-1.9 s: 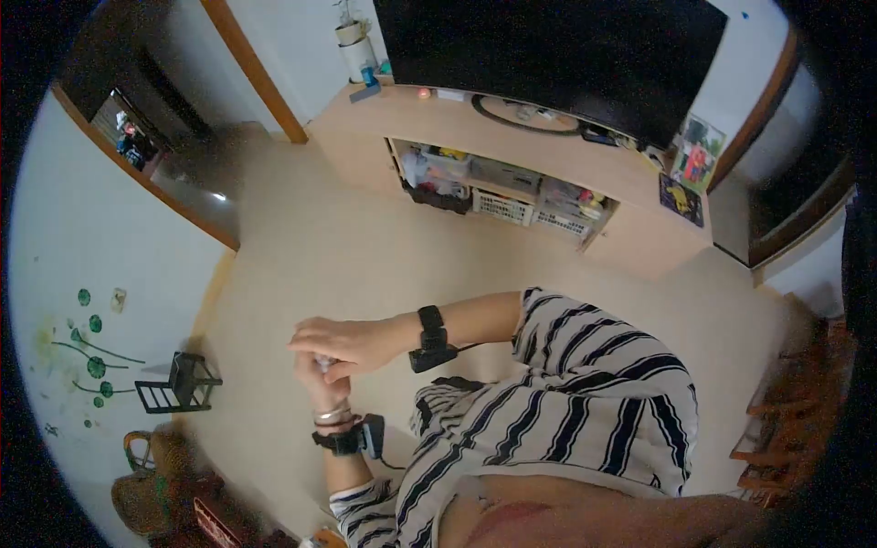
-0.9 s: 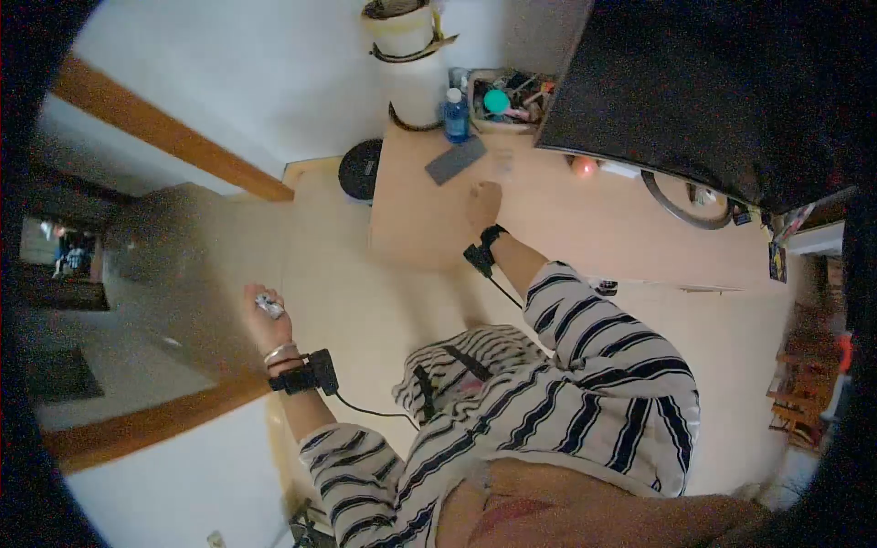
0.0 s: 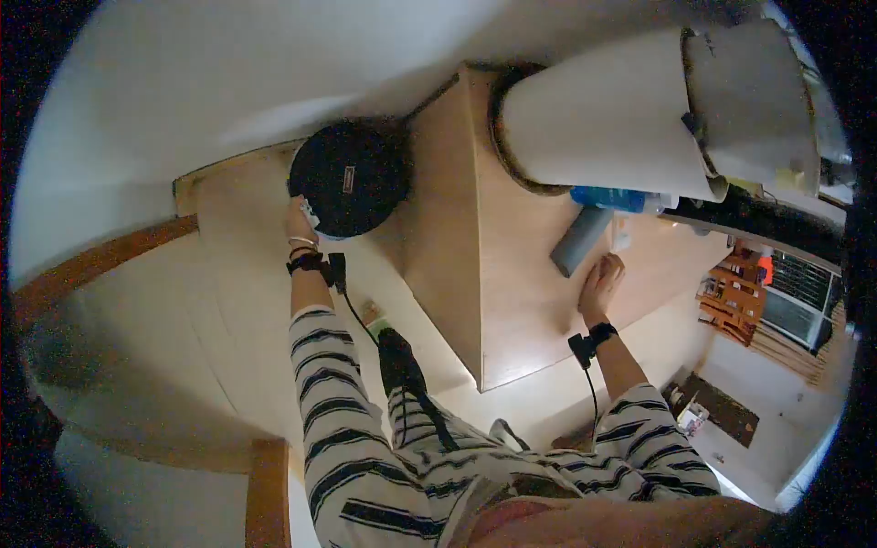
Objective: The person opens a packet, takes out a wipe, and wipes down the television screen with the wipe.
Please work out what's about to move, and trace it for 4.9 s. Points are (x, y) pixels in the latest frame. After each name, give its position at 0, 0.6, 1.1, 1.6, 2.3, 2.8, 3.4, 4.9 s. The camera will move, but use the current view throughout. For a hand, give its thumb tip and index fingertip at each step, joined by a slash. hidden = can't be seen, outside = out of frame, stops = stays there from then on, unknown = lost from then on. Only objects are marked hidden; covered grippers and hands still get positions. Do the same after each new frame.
yellow card: (747, 185) (747, 185) (747, 185) (747, 185) (732, 193) (746, 163) hidden (234, 215)
left hand: (299, 197)/(303, 195) (323, 147)/(329, 149) (334, 104)/(326, 99) (719, 245)/(735, 227) (771, 272)/(786, 265) (744, 257)/(757, 249) (764, 261)/(774, 257) (230, 210)/(238, 210)
right hand: (599, 261)/(605, 253) (592, 259)/(603, 249) (577, 275)/(587, 267) (578, 277)/(584, 269) (746, 205)/(721, 202) (754, 179)/(737, 178) (736, 157)/(726, 149) (440, 250)/(448, 247)

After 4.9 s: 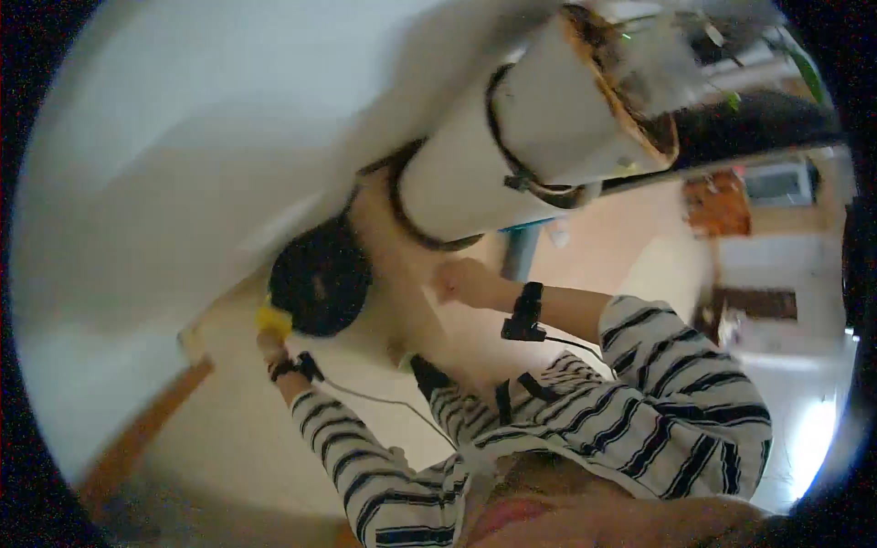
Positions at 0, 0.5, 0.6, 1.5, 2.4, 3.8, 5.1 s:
left hand: (268, 318)/(274, 315) (278, 314)/(276, 317) (279, 313)/(275, 316) (295, 308)/(297, 310) unknown
right hand: (442, 293)/(447, 288) (449, 303)/(454, 294) (447, 297)/(453, 289) (456, 271)/(456, 252) (521, 259)/(522, 258) (479, 245)/(482, 249) (457, 257)/(461, 263)

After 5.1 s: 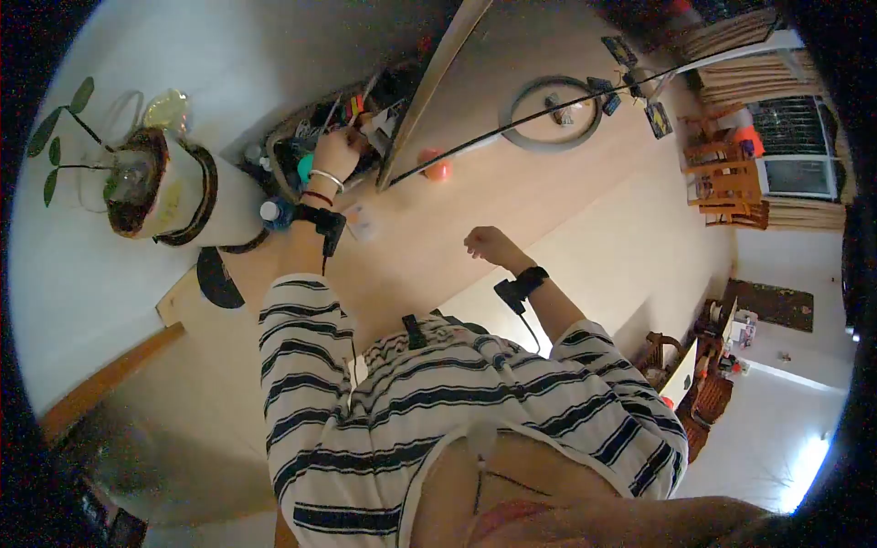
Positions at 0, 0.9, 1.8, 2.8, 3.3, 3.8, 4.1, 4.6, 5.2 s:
small printed wipe packet: hidden hidden hidden (309, 123) (415, 211) (473, 185) (382, 231) (459, 219) (445, 206)
small printed wipe packet: hidden hidden hidden hidden (376, 229) (334, 298) (214, 249) hidden hidden
left hand: (358, 134)/(357, 131) (392, 122)/(395, 100) (353, 118)/(346, 106) (312, 117)/(306, 116) (380, 222)/(375, 208) (320, 290)/(322, 291) (197, 249)/(192, 243) (339, 153)/(337, 145) (319, 176)/(320, 168)
right hand: (465, 238)/(469, 244) (472, 242)/(477, 246) (476, 246)/(483, 253) (467, 233)/(470, 240) (429, 215)/(424, 195) (475, 174)/(468, 174) (372, 232)/(375, 231) (459, 220)/(458, 218) (452, 204)/(451, 200)

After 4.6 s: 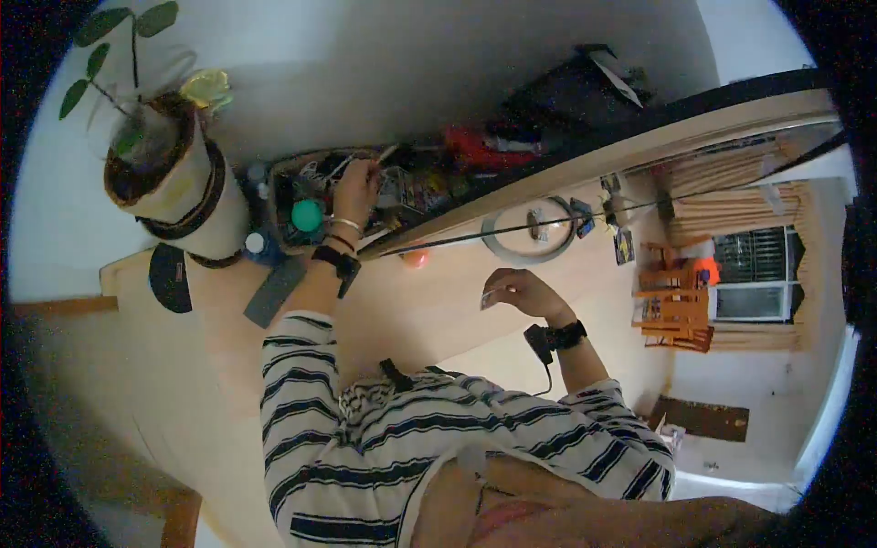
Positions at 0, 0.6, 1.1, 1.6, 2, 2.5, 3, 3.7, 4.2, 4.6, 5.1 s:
small printed wipe packet: (489, 297) (496, 284) (549, 321) (576, 335) (608, 334) (649, 332) (646, 328) (656, 337) (650, 350) (655, 337) (652, 333)
left hand: (372, 175)/(373, 165) (380, 197)/(385, 188) (549, 334)/(544, 321) (576, 350)/(569, 347) (621, 379)/(611, 377) (655, 339)/(649, 332) (649, 333)/(648, 326) (663, 335)/(663, 331) (655, 344)/(664, 336) (650, 340)/(650, 337) (651, 336)/(644, 336)
right hand: (490, 298)/(487, 296) (505, 283)/(504, 278) (553, 319)/(553, 308) (576, 323)/(572, 324) (628, 346)/(624, 355) (654, 314)/(650, 323) (644, 330)/(643, 325) (666, 312)/(659, 319) (658, 338)/(648, 343) (659, 342)/(654, 337) (653, 339)/(652, 335)

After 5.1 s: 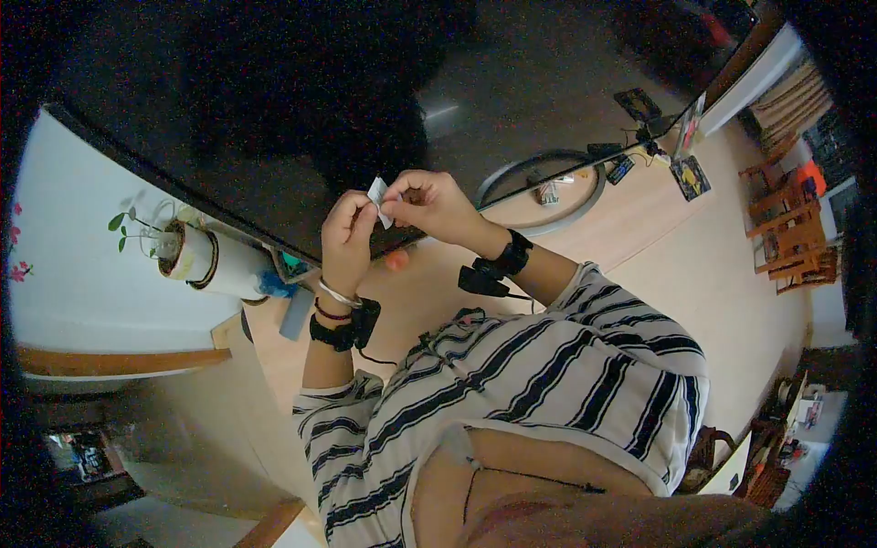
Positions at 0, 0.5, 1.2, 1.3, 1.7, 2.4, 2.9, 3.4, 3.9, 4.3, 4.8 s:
small printed wipe packet: (380, 200) (382, 200) (380, 210) (380, 210) (382, 210) (384, 215) stops
left hand: (373, 203)/(373, 207) (374, 202)/(375, 204) (375, 207)/(371, 213) (376, 207)/(373, 213) (376, 206)/(374, 213) (380, 214)/(375, 220) (378, 220)/(375, 224) (378, 221)/(373, 219) (377, 220)/(373, 217) (384, 224)/(382, 218) (385, 226)/(381, 225)
right hand: (385, 205)/(386, 202) (385, 206)/(386, 202) (385, 212)/(383, 210) (386, 212)/(383, 210) (385, 212)/(385, 212) (387, 217)/(388, 218) (388, 220)/(388, 222) (388, 215)/(387, 219) (387, 218)/(385, 210) (393, 217)/(393, 212) (396, 219)/(391, 215)

